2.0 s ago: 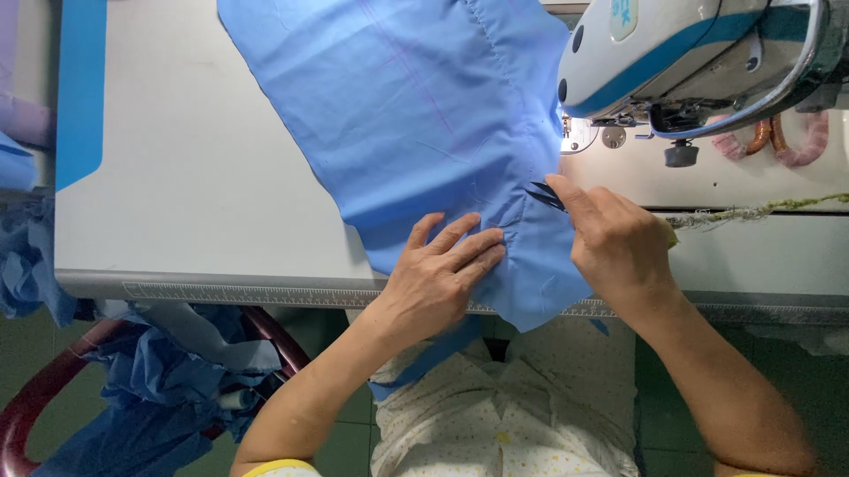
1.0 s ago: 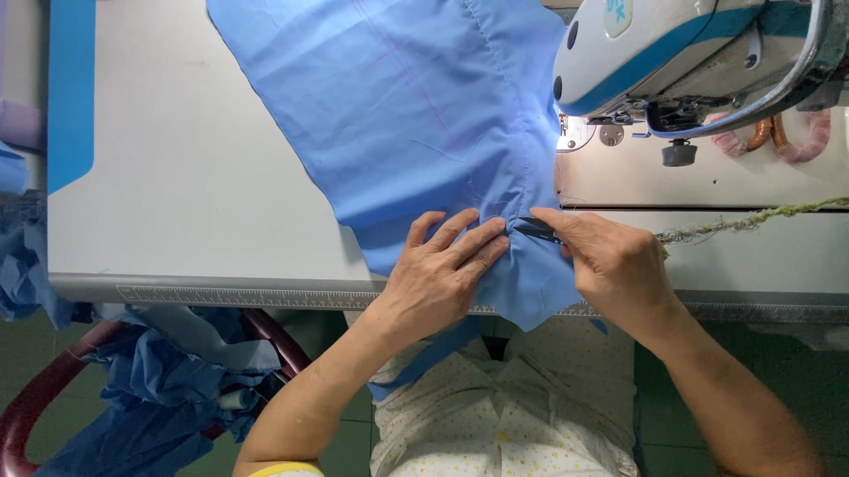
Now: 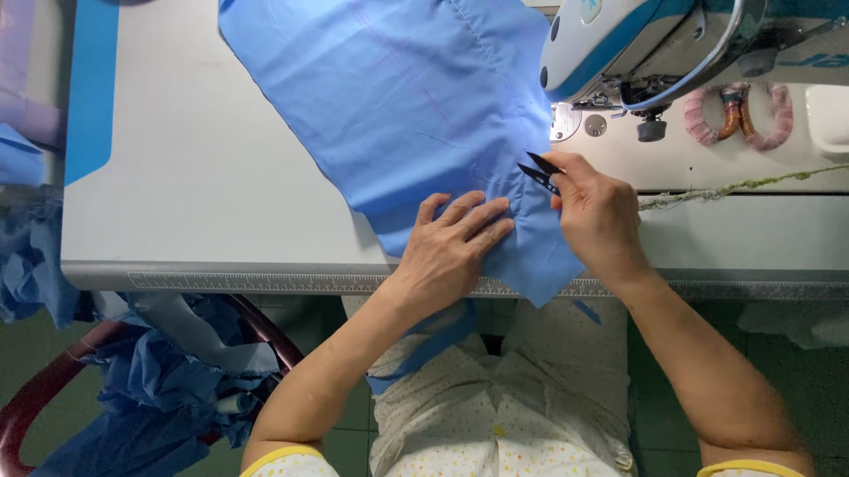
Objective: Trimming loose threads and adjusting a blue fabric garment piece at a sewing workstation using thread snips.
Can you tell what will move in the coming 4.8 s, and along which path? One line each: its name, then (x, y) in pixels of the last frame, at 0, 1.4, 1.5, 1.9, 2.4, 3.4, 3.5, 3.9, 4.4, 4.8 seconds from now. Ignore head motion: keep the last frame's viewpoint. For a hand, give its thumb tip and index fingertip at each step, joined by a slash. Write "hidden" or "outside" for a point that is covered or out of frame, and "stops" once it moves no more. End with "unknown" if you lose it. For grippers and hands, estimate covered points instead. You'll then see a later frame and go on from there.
light blue fabric garment piece: (422, 126) (423, 137) (423, 136) (424, 135) (421, 136) (421, 133) (421, 134) (423, 134) (419, 124) (394, 76)
red and blue thread snips with cord: (549, 178) (546, 223) (548, 221) (625, 157) (630, 136) (630, 136) (630, 136) (630, 136) (629, 135) (635, 144)
left hand: (487, 239)/(515, 223) (489, 259)/(516, 240) (489, 261)/(516, 240) (484, 263)/(512, 239) (485, 261)/(510, 241) (487, 263)/(510, 241) (486, 264)/(510, 242) (486, 262)/(509, 242) (512, 263)/(514, 238) (446, 167)/(446, 160)
right hand: (559, 174)/(540, 162) (559, 218)/(533, 208) (559, 217)/(533, 205) (610, 189)/(608, 154) (534, 215)/(535, 224) (535, 207)/(540, 213) (517, 226)/(526, 217) (527, 217)/(526, 231) (622, 164)/(642, 125) (635, 164)/(647, 141)

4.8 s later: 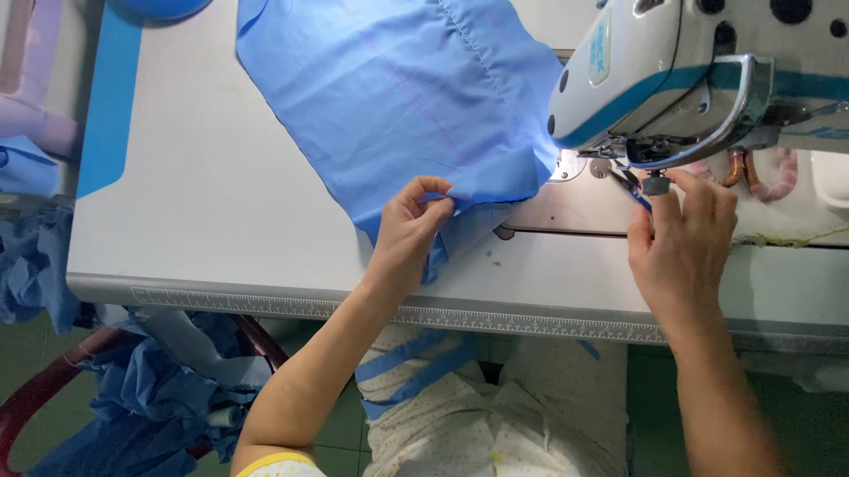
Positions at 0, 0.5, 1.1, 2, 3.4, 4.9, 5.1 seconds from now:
left hand: (452, 202)/(452, 195) (469, 221)/(456, 176) (458, 212)/(452, 171) (452, 212)/(446, 174) (449, 201)/(444, 165) (451, 201)/(445, 163) (447, 205)/(441, 170)
right hand: (640, 209)/(652, 188) (487, 213)/(486, 198) (493, 191)/(496, 188) (491, 203)/(483, 202) (519, 212)/(520, 194) (506, 211)/(509, 217) (458, 292)/(460, 299)

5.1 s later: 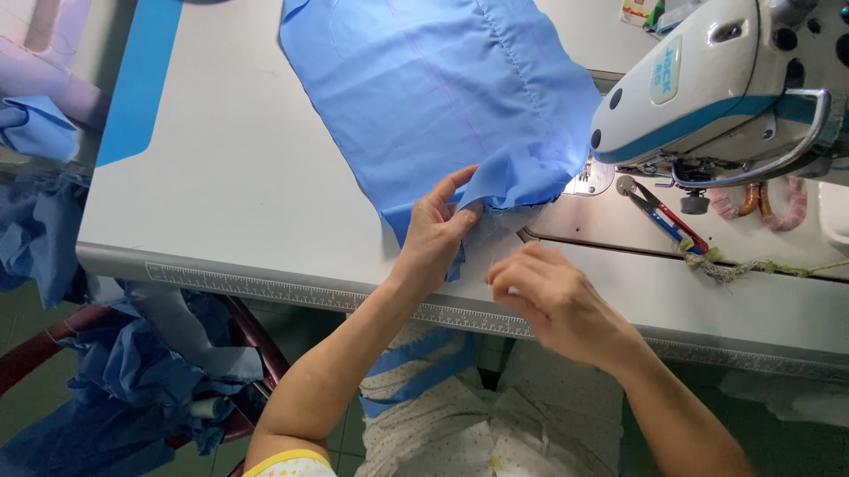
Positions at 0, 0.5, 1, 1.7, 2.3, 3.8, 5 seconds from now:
light blue fabric garment piece: (435, 113) (438, 114) (437, 115) (437, 114) (438, 114) (438, 115) (460, 156)
left hand: (480, 209)/(474, 174) (484, 204)/(478, 170) (487, 204)/(479, 168) (481, 204)/(473, 169) (483, 205)/(475, 168) (480, 204)/(484, 171) (494, 261)/(543, 247)
right hand: (494, 293)/(496, 301) (518, 214)/(517, 212) (532, 210)/(535, 200) (537, 210)/(547, 206) (559, 201)/(557, 201) (590, 212)/(587, 219) (618, 243)/(602, 227)

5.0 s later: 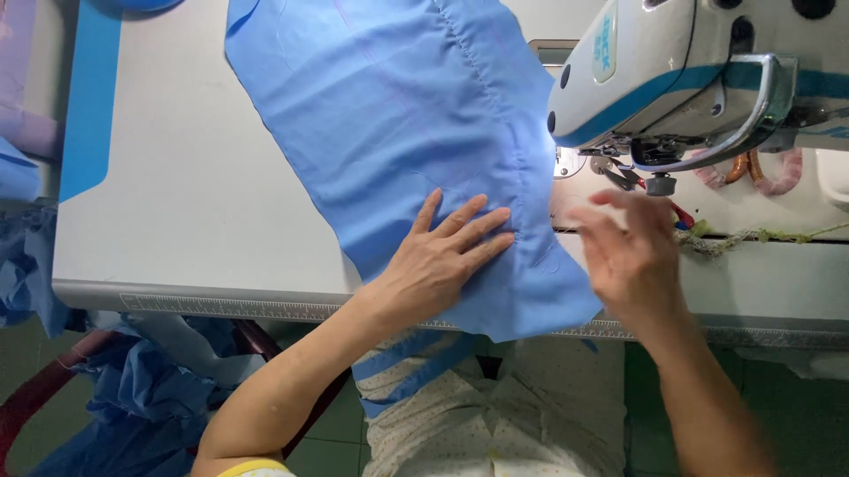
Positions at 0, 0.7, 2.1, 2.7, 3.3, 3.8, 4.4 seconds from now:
light blue fabric garment piece: (414, 152) (420, 163) (417, 170) stops
red and blue thread snips with cord: (634, 186) (604, 215) (549, 235) (550, 234) (551, 237) (549, 242) (602, 209)
left hand: (463, 258)/(511, 240) (494, 264)/(512, 247) (490, 277)/(516, 254) (488, 276)/(515, 254) (490, 275)/(515, 254) stops
right hand: (590, 227)/(571, 213) (612, 223)/(604, 195) (567, 230)/(544, 219) (567, 230)/(547, 219) (563, 229)/(542, 221) (565, 237)/(547, 231) (569, 221)/(568, 207)

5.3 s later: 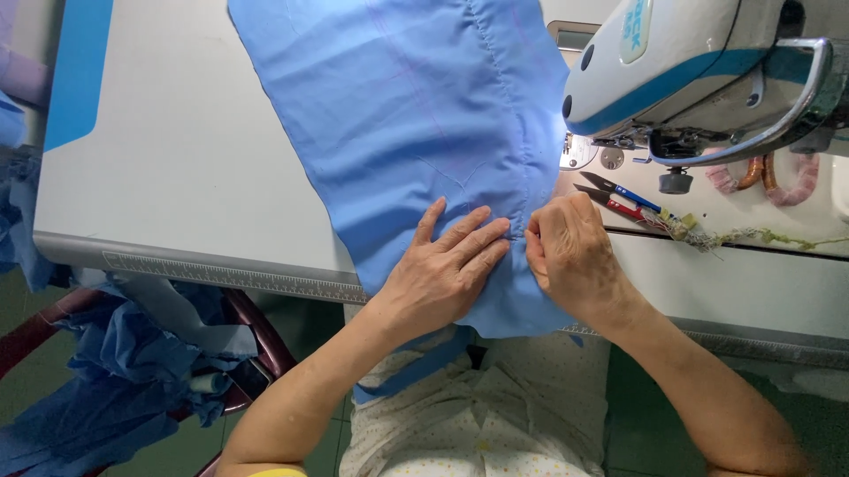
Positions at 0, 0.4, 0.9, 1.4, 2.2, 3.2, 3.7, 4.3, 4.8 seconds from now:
red and blue thread snips with cord: (624, 200) (624, 200) (624, 200) (624, 200) (624, 200) (624, 200) (593, 180) (552, 246) (548, 246)
right hand: (531, 229)/(534, 233) (520, 234)/(527, 238) (516, 236)/(523, 234) (519, 237)/(524, 232) (519, 235)/(523, 234) (524, 238)/(529, 240) (574, 205)/(585, 192) (568, 245)/(550, 230) (564, 247)/(547, 233)

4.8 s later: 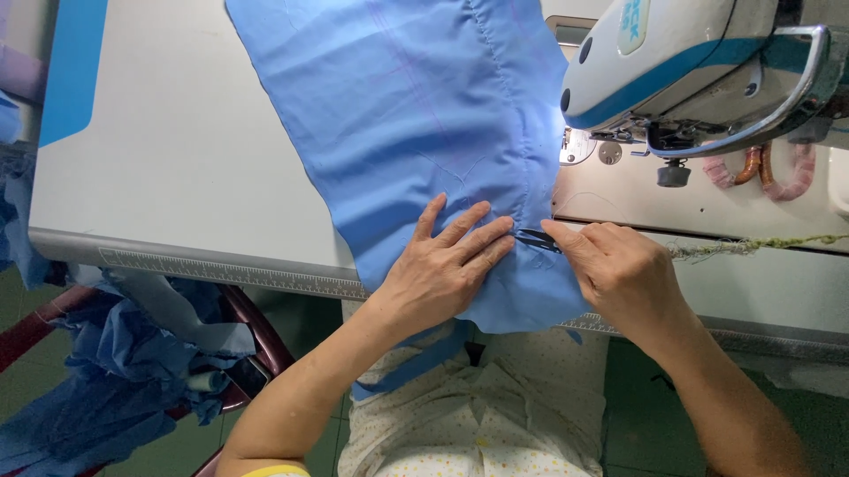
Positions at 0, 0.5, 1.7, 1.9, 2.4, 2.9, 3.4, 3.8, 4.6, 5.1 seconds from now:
light blue fabric garment piece: (415, 148) (416, 148) (416, 146) (415, 144) (415, 138) (419, 126) (416, 125) (413, 127) (404, 130) (418, 128)
red and blue thread snips with cord: (545, 241) (548, 241) (621, 186) (682, 194) (682, 194) (682, 194) (682, 194) (682, 194) (598, 201) (558, 196)
left hand: (487, 259)/(515, 239) (487, 260)/(516, 239) (492, 261)/(516, 246) (491, 256)/(514, 238) (494, 250)/(512, 233) (497, 184)/(512, 138) (507, 201)/(524, 166) (495, 187)/(510, 164) (484, 213)/(505, 183) (513, 243)/(524, 210)
right hand: (562, 242)/(544, 228) (565, 243)/(546, 225) (623, 191)/(616, 168) (527, 233)/(537, 216) (531, 233)/(532, 202) (514, 263)/(514, 204) (541, 250)/(541, 204) (535, 231)/(529, 211) (615, 214)/(601, 181) (580, 210)/(556, 184)

